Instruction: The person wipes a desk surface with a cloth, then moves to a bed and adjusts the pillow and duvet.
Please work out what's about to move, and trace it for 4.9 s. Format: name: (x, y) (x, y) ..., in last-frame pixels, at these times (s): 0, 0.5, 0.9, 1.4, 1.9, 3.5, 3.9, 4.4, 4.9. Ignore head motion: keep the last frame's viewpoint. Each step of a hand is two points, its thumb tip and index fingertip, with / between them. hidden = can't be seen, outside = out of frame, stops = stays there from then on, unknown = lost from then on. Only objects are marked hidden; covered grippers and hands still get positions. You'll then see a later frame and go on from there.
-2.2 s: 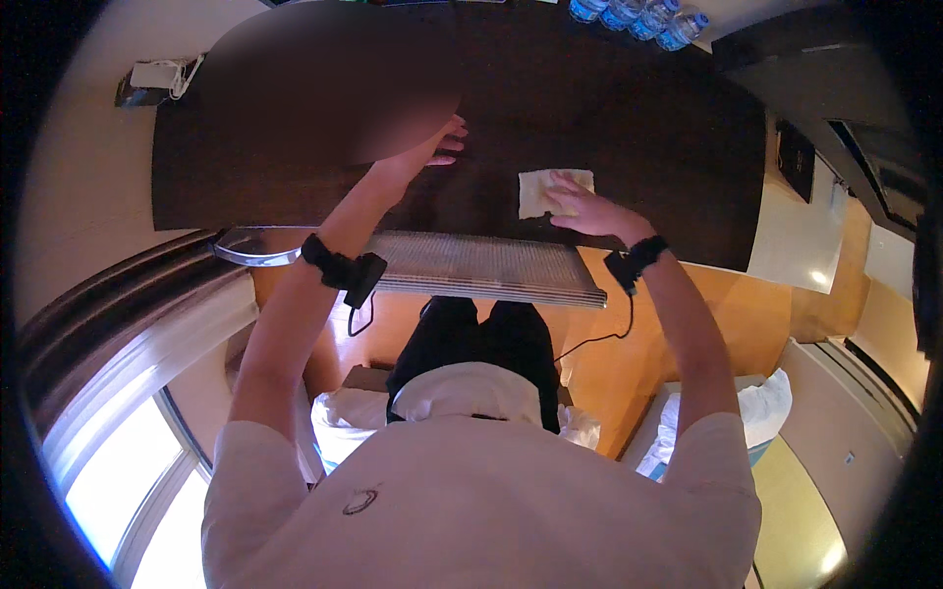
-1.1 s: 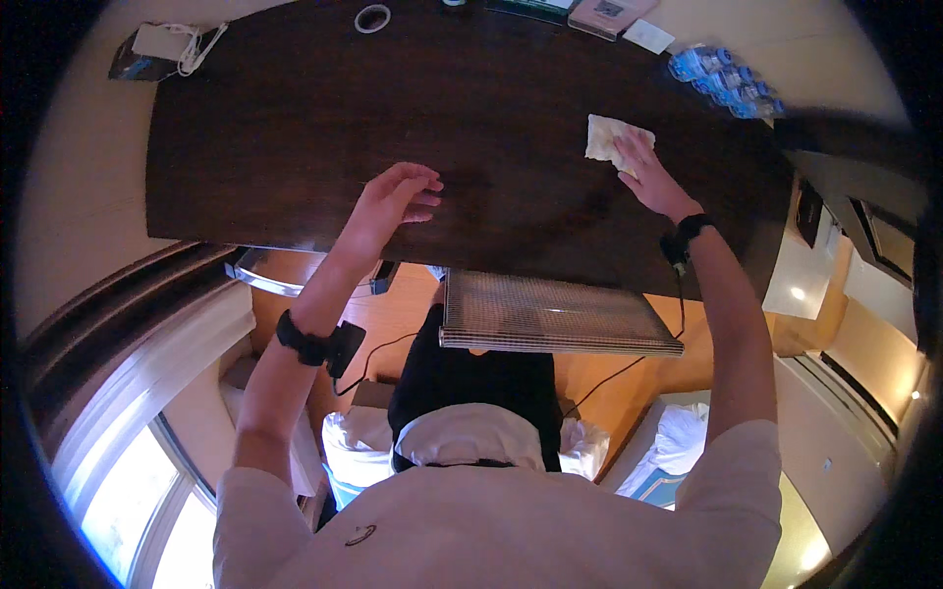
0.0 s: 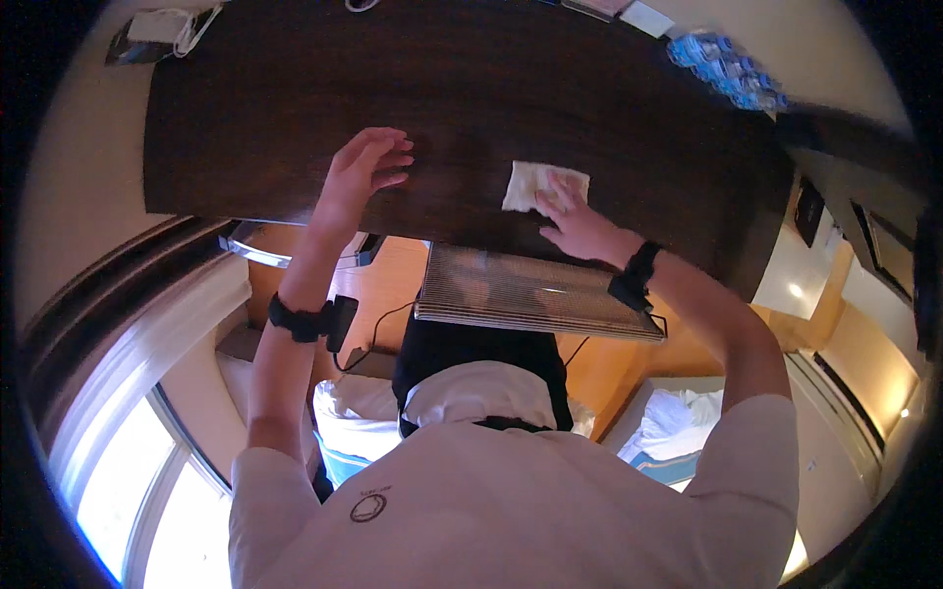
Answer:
small white cleaning cloth: (545, 188) (508, 207) (483, 202) (498, 155) (495, 78) (468, 92) (468, 92) (514, 92) (527, 16)
left hand: (386, 139)/(400, 134) (388, 165)/(398, 163) (383, 137)/(395, 138) (368, 140)/(381, 142) (332, 148)/(348, 149) unknown
right hand: (543, 228)/(536, 191) (539, 234)/(506, 216) (516, 233)/(485, 213) (526, 191)/(504, 161) (546, 128)/(526, 89) unknown

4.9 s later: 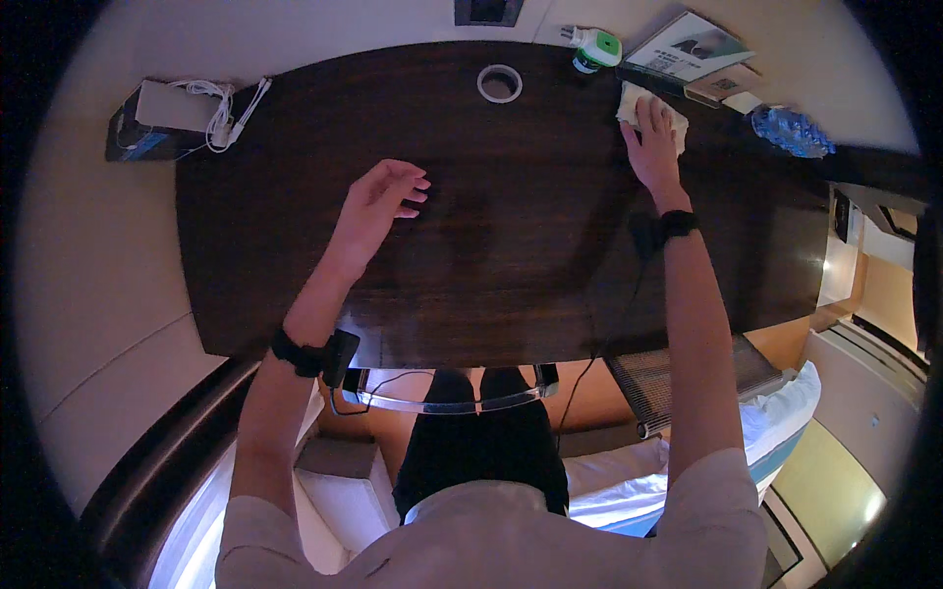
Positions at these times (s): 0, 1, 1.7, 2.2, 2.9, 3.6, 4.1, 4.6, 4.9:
small white cleaning cloth: (653, 116) (535, 259) (514, 205) (451, 311) (423, 71) (311, 265) (302, 167) (239, 316) (222, 247)
left hand: (410, 175)/(422, 177) (341, 221)/(355, 222) (294, 237)/(309, 232) (258, 256)/(271, 249) (223, 284)/(236, 273) (200, 322)/(209, 314) (211, 332)/(219, 325) (222, 342)/(229, 336) (213, 348)/(220, 341)
right hand: (624, 124)/(641, 98) (514, 293)/(521, 251) (502, 246)/(503, 199) (438, 353)/(434, 312) (417, 93)/(429, 53) (319, 296)/(311, 259) (312, 182)/(316, 145) (249, 352)/(233, 318) (234, 274)/(224, 239)

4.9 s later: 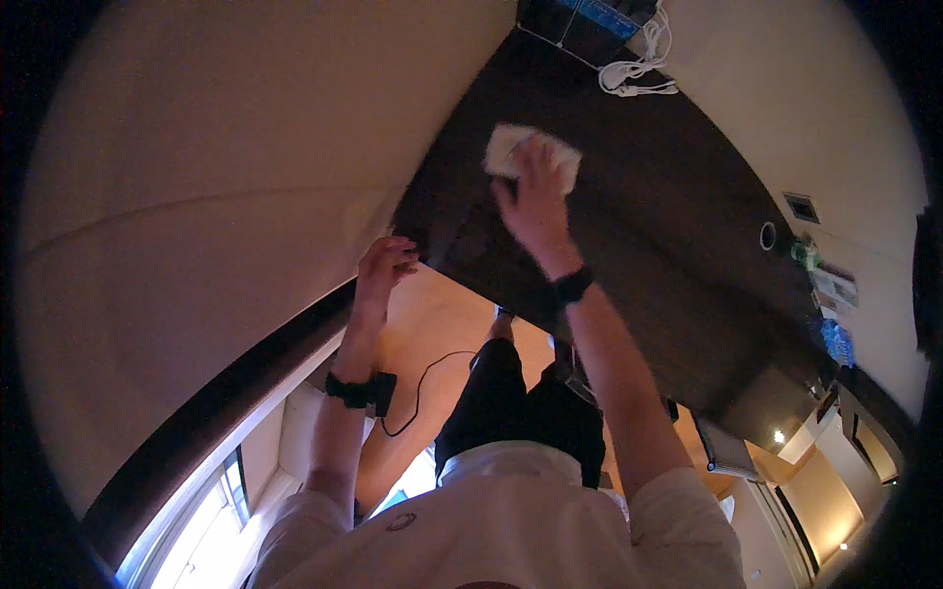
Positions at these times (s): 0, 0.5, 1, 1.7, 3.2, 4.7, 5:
small white cleaning cloth: (532, 158) (489, 247) (495, 291) (715, 538) (792, 462) hidden hidden
left hand: (396, 247)/(403, 241) (426, 267)/(429, 255) (474, 297)/(465, 281) (716, 542)/(724, 528) (792, 460)/(791, 454) (750, 559)/(748, 558) outside
right hand: (499, 186)/(521, 145) (471, 286)/(473, 242) (519, 354)/(513, 327) (671, 551)/(696, 538) (791, 469)/(796, 461) outside outside

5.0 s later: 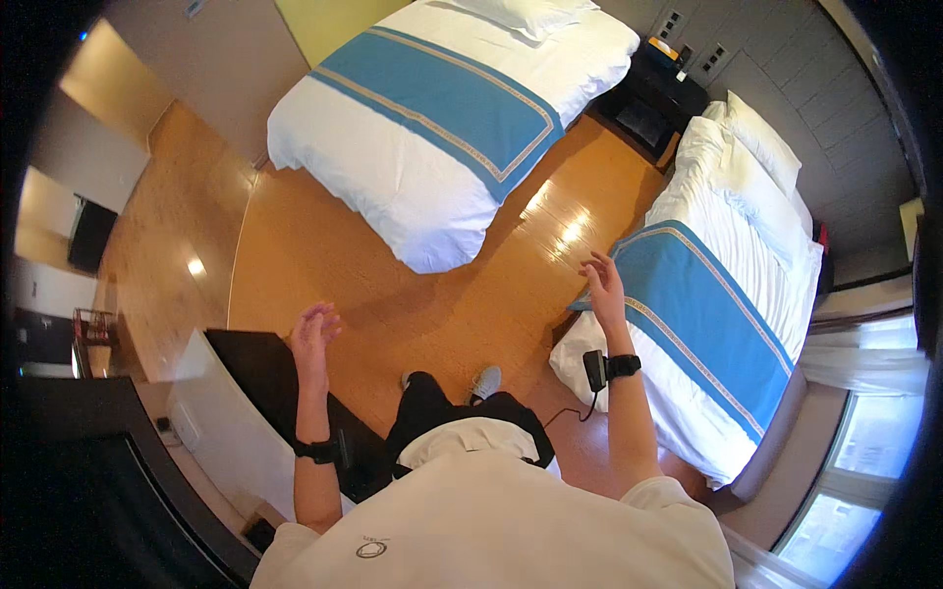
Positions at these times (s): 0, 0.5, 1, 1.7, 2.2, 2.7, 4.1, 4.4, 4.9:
white pillow with pillowcase: (516, 13) (516, 13) (516, 13) (516, 13) (516, 13) (516, 13) (516, 13) (516, 13) outside
left hand: (315, 315)/(323, 305) (426, 74)/(433, 75) (525, 7)/(528, 10) outside outside outside outside outside outside
right hand: (588, 266)/(590, 252) (640, 142)/(643, 137) (683, 113)/(686, 113) (692, 28)/(692, 28) outside outside outside outside outside

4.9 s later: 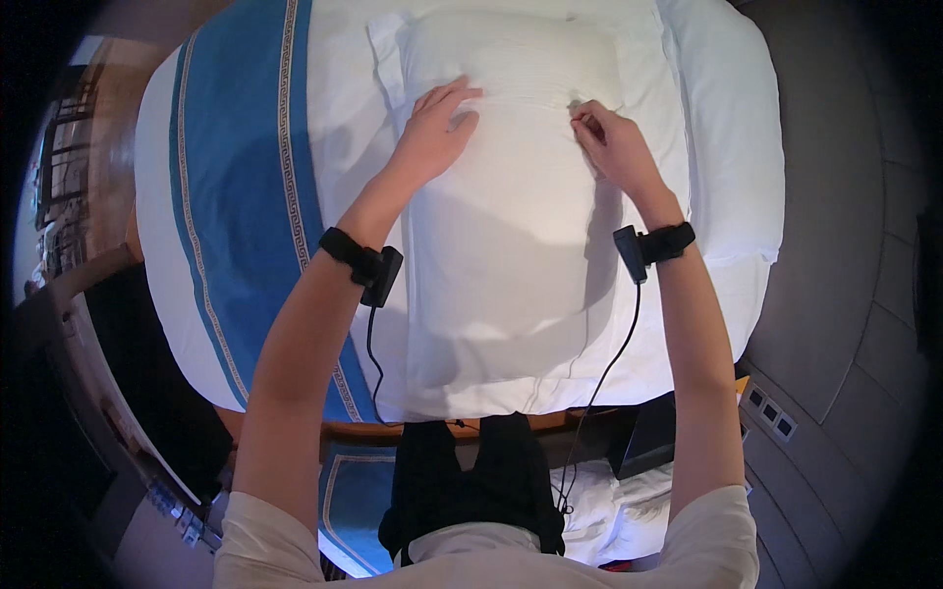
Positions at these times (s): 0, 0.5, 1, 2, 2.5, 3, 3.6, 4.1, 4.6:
white pillow with pillowcase: (511, 199) (506, 202) (508, 198) (537, 405) (538, 439) (433, 447) (428, 446) (465, 435) (458, 431)
left hand: (471, 114)/(476, 94) (463, 99)/(459, 76) (465, 122)/(457, 94) outside outside outside outside outside outside
right hand: (578, 126)/(578, 123) (543, 79)/(543, 56) (566, 48)/(573, 27) unknown

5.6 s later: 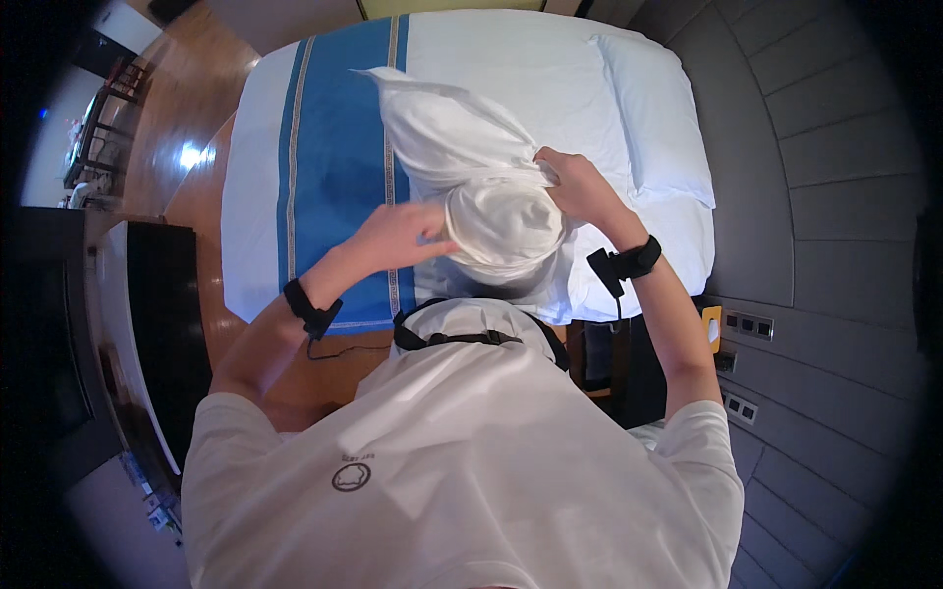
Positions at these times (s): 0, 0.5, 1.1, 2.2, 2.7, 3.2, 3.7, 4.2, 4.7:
white pillow with pillowcase: (483, 188) (465, 202) (469, 214) (498, 206) (529, 250) (519, 258) (406, 289) (405, 267) (414, 271)
left hand: (442, 244)/(433, 233) (497, 258)/(508, 232) (510, 271)/(532, 256) (518, 298)/(528, 293) (533, 230)/(514, 207) (480, 257)/(458, 261) (301, 259)/(315, 265) (305, 252)/(327, 260) (322, 254)/(321, 270)
right hand: (546, 186)/(538, 161) (543, 203)/(520, 182) (507, 220)/(481, 184) (527, 137)/(511, 119) (537, 177)/(533, 156) (522, 185)/(516, 171) (476, 206)/(478, 189) (533, 237)/(540, 238) (514, 259)/(505, 273)

